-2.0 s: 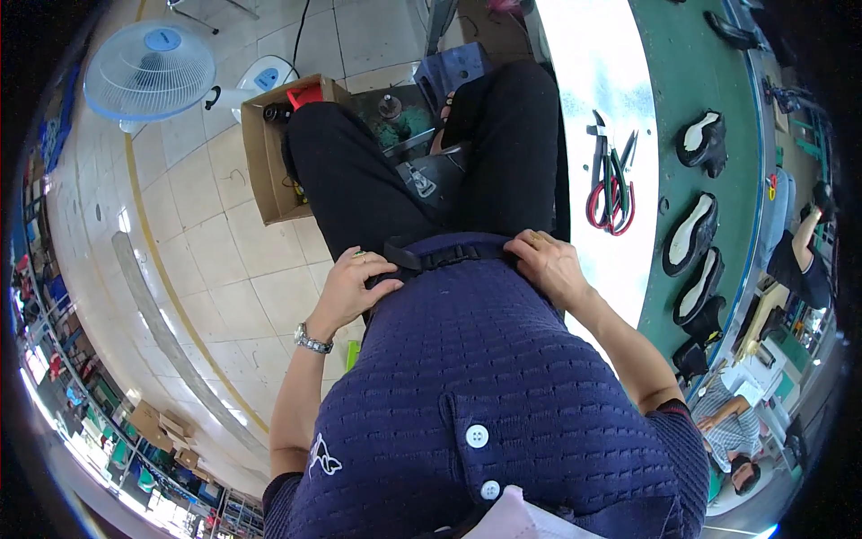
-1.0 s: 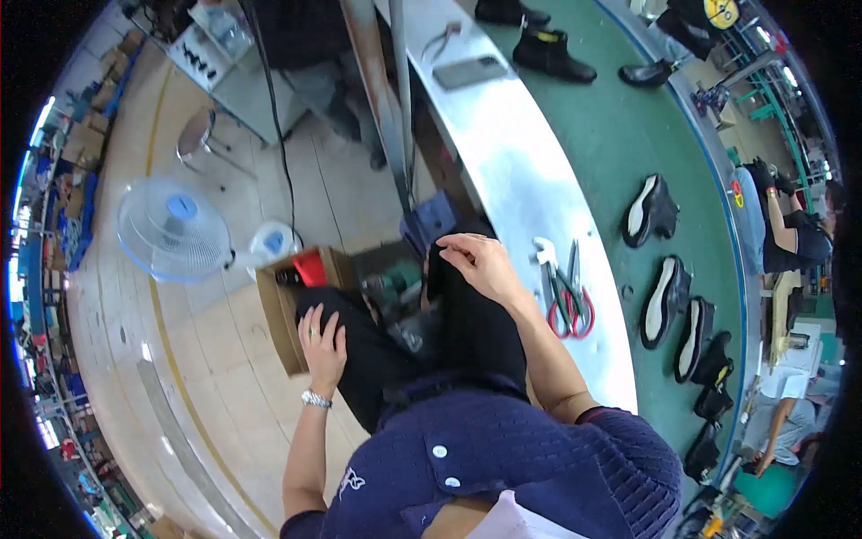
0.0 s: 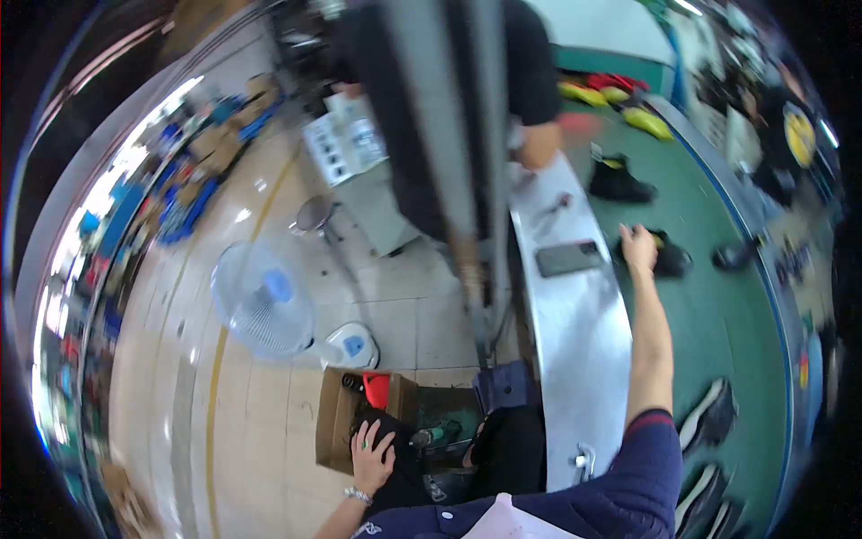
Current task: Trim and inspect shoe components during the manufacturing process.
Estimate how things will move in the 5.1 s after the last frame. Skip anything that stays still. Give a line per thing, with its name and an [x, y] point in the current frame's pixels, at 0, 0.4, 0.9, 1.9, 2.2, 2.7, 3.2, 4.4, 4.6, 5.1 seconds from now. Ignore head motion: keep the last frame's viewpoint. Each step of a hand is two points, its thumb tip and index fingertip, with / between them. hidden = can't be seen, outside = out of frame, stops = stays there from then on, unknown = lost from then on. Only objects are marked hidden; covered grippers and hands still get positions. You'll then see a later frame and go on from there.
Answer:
black ankle boot: [661, 255] [678, 290] [656, 466] [641, 460] [644, 454] [645, 453] [645, 456] outside [446, 529] [375, 475]
left hand: [392, 451]/[394, 437] [389, 443]/[390, 430] [401, 426]/[403, 417] [418, 467]/[434, 468] [448, 464]/[467, 464] [493, 460]/[516, 456] [562, 467]/[583, 464] [469, 521]/[487, 464] [456, 525]/[466, 464] [364, 461]/[372, 450]
right hand: [621, 229]/[633, 231] [689, 282]/[689, 285] [564, 446]/[575, 447] [556, 425]/[569, 418] [550, 428]/[567, 418] [548, 435]/[570, 423] [547, 436]/[567, 422] [515, 482]/[511, 488] [494, 470]/[487, 466] [587, 486]/[609, 468]

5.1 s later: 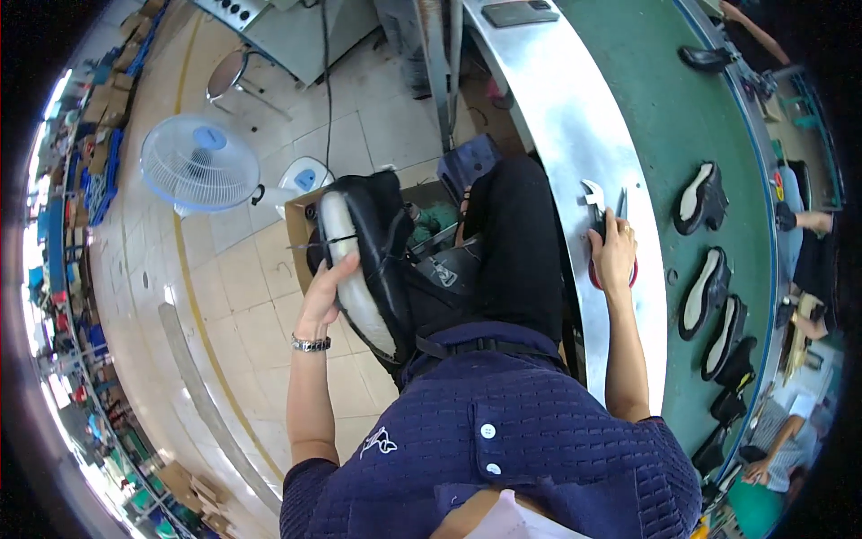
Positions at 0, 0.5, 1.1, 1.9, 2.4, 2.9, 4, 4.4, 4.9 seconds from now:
black ankle boot: [368, 263] [402, 262] [416, 260] [423, 254] [424, 254] [412, 261] [408, 265] stops
green-handled lasting pliers: [598, 216] [529, 225] [442, 216] [432, 197] [377, 178] [408, 177] [582, 192] stops
red-handled scissors: [624, 222] [624, 222] [624, 222] [624, 222] [624, 222] [624, 222] [533, 290] [410, 302] [521, 295]
thin black tie band: [339, 240] [390, 223] [413, 223] [414, 225] [413, 222] [402, 225] [398, 228] [397, 226] [381, 237]
left hand: [349, 257]/[353, 249] [404, 238]/[403, 230] [386, 196]/[386, 179] [385, 191]/[386, 181] [389, 198]/[387, 182] [387, 208]/[384, 179] [379, 238]/[379, 233] [383, 237]/[382, 234] [366, 240]/[368, 235]
right hand: [593, 235]/[609, 213] [522, 227]/[514, 200] [418, 222]/[431, 187] [443, 217]/[416, 179] [406, 198]/[359, 155] [439, 208]/[399, 168] [554, 313]/[539, 283] [458, 289]/[463, 332] [535, 275]/[533, 289]

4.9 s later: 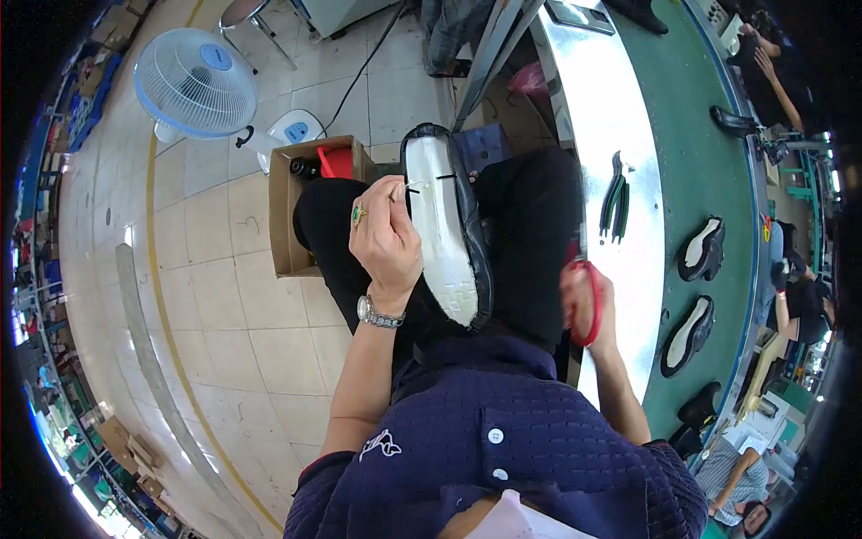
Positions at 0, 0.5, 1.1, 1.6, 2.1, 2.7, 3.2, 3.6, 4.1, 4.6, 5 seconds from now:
black ankle boot: [446, 226] [454, 226] [507, 206] [513, 127] [512, 145] [513, 146] [509, 138] [512, 132] [504, 127] [507, 123] [505, 119]
green-handled lasting pliers: [616, 198] [616, 198] [620, 186] [640, 193] [593, 164] [618, 88] [582, 95] [582, 105] [566, 84] [553, 66] [519, 101]
red-handled scissors: [582, 283] [645, 283] stops
thin black tie band: [415, 187] [183, 167] hidden hidden hidden hidden hidden hidden hidden hidden hidden
left hand: [396, 187]/[399, 182] [164, 178]/[160, 163] [521, 211]/[519, 168] [508, 99]/[486, 95] [507, 170]/[506, 116] [514, 179]/[519, 126] [517, 169]/[512, 116] [520, 165]/[516, 117] [517, 161]/[511, 119] [488, 163]/[488, 112] [489, 158]/[484, 117]
right hand: [571, 268]/[561, 283] [636, 292]/[651, 294] [597, 187]/[626, 181] [618, 190]/[611, 174] [561, 165]/[543, 126] [583, 130]/[588, 83] [570, 135]/[570, 90] [566, 131]/[574, 88] [554, 136]/[554, 78] [543, 137]/[541, 61] [531, 160]/[509, 87]

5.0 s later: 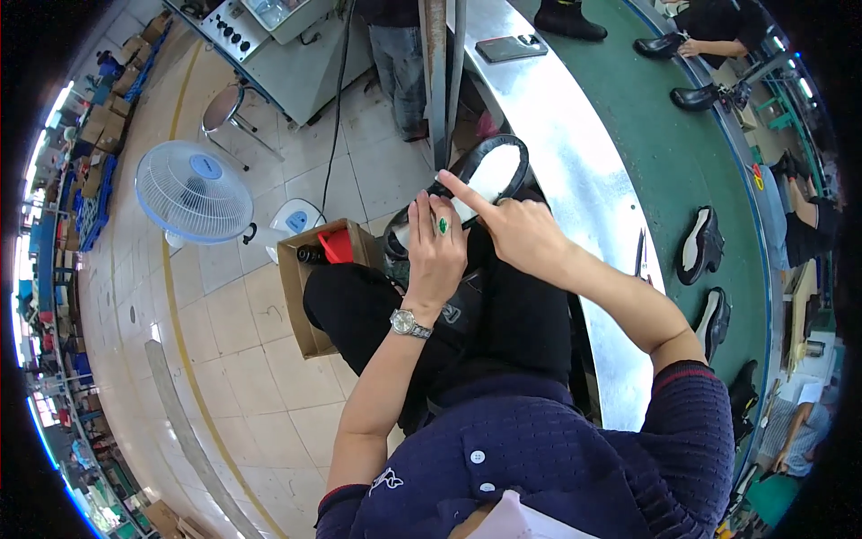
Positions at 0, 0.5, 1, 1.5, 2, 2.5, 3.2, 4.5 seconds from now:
black ankle boot: [459, 198] [453, 198] [456, 191] [458, 237] [402, 294] [427, 294] [431, 309] [430, 298]
green-handled lasting pliers: [455, 193] [434, 182] [412, 189] [491, 188] [427, 304] [422, 325] [361, 321] [390, 298]
left hand: [460, 232]/[444, 198] [428, 251]/[410, 204] [425, 249]/[404, 207] [406, 266]/[379, 214] [373, 314]/[377, 313] [416, 337]/[406, 324] [402, 288]/[416, 279] [421, 306]/[421, 286]
right hand: [494, 227]/[454, 169] [472, 228]/[433, 172] [459, 235]/[414, 174] [509, 215]/[496, 174] [460, 324]/[423, 284] [483, 330]/[422, 313] [418, 312]/[356, 301] [433, 303]/[381, 279]

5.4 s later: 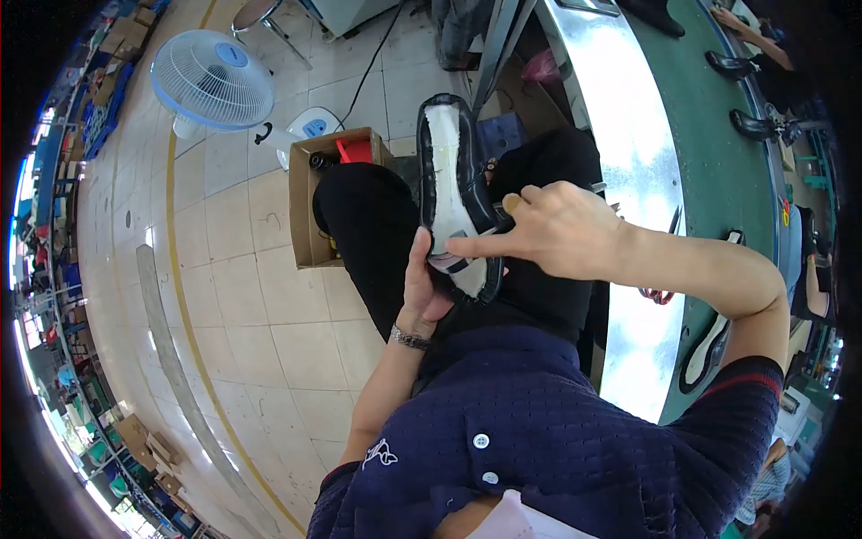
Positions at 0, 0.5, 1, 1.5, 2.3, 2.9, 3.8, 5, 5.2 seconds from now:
black ankle boot: [457, 199] [457, 197] [459, 198] [457, 194] [458, 198] [458, 204] [493, 261] [526, 165] [576, 174]
green-handled lasting pliers: [461, 255] [425, 220] [412, 221] [436, 292] [427, 121] [611, 221] [566, 307] [636, 231] [636, 231]
left hand: [397, 228]/[463, 212] [451, 239]/[482, 228] [419, 237]/[468, 220] [471, 274]/[472, 251] [478, 280]/[476, 252] [473, 229]/[454, 173] [487, 320]/[470, 225] [534, 233]/[526, 198] [577, 247]/[550, 150]
right hand: [514, 236]/[448, 247] [482, 222]/[402, 204] [481, 236]/[410, 198] [490, 280]/[409, 289] [464, 130]/[400, 115] [615, 212]/[593, 209] [539, 295]/[572, 331] [559, 278]/[579, 182] [601, 251]/[616, 185]

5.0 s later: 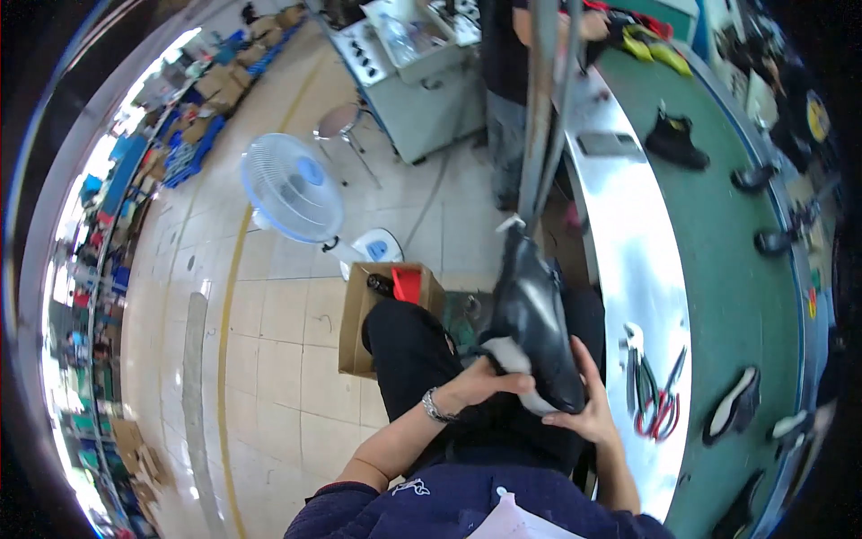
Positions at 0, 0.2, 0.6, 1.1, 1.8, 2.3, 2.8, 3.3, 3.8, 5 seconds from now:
black ankle boot: [532, 323] [577, 330] [730, 308] [730, 316] stops
black ankle boot: [675, 141] [675, 141] [675, 141] [675, 141] [681, 154] [689, 263] [524, 375] [435, 346] [467, 354] [480, 344]
green-handled lasting pliers: [638, 373] [638, 373] [638, 373] [638, 373] [638, 373] [638, 373] [638, 373] [633, 359] [615, 358] [500, 308]
left hand: [524, 384]/[529, 352] [552, 399]/[548, 314] [463, 374]/[464, 339] [417, 330]/[414, 319] [419, 322]/[419, 315] [533, 338]/[531, 279] [499, 420]/[507, 342] [427, 404]/[427, 370] [459, 337]/[463, 328] [456, 286]/[458, 268]
right hand: [542, 421]/[575, 339] [583, 400]/[611, 339] [723, 326]/[744, 327] [669, 231]/[674, 221] [656, 142]/[666, 144] [730, 192]/[724, 210] [550, 312]/[544, 316] [624, 366]/[648, 345] [606, 362]/[611, 332] [503, 324]/[503, 283]

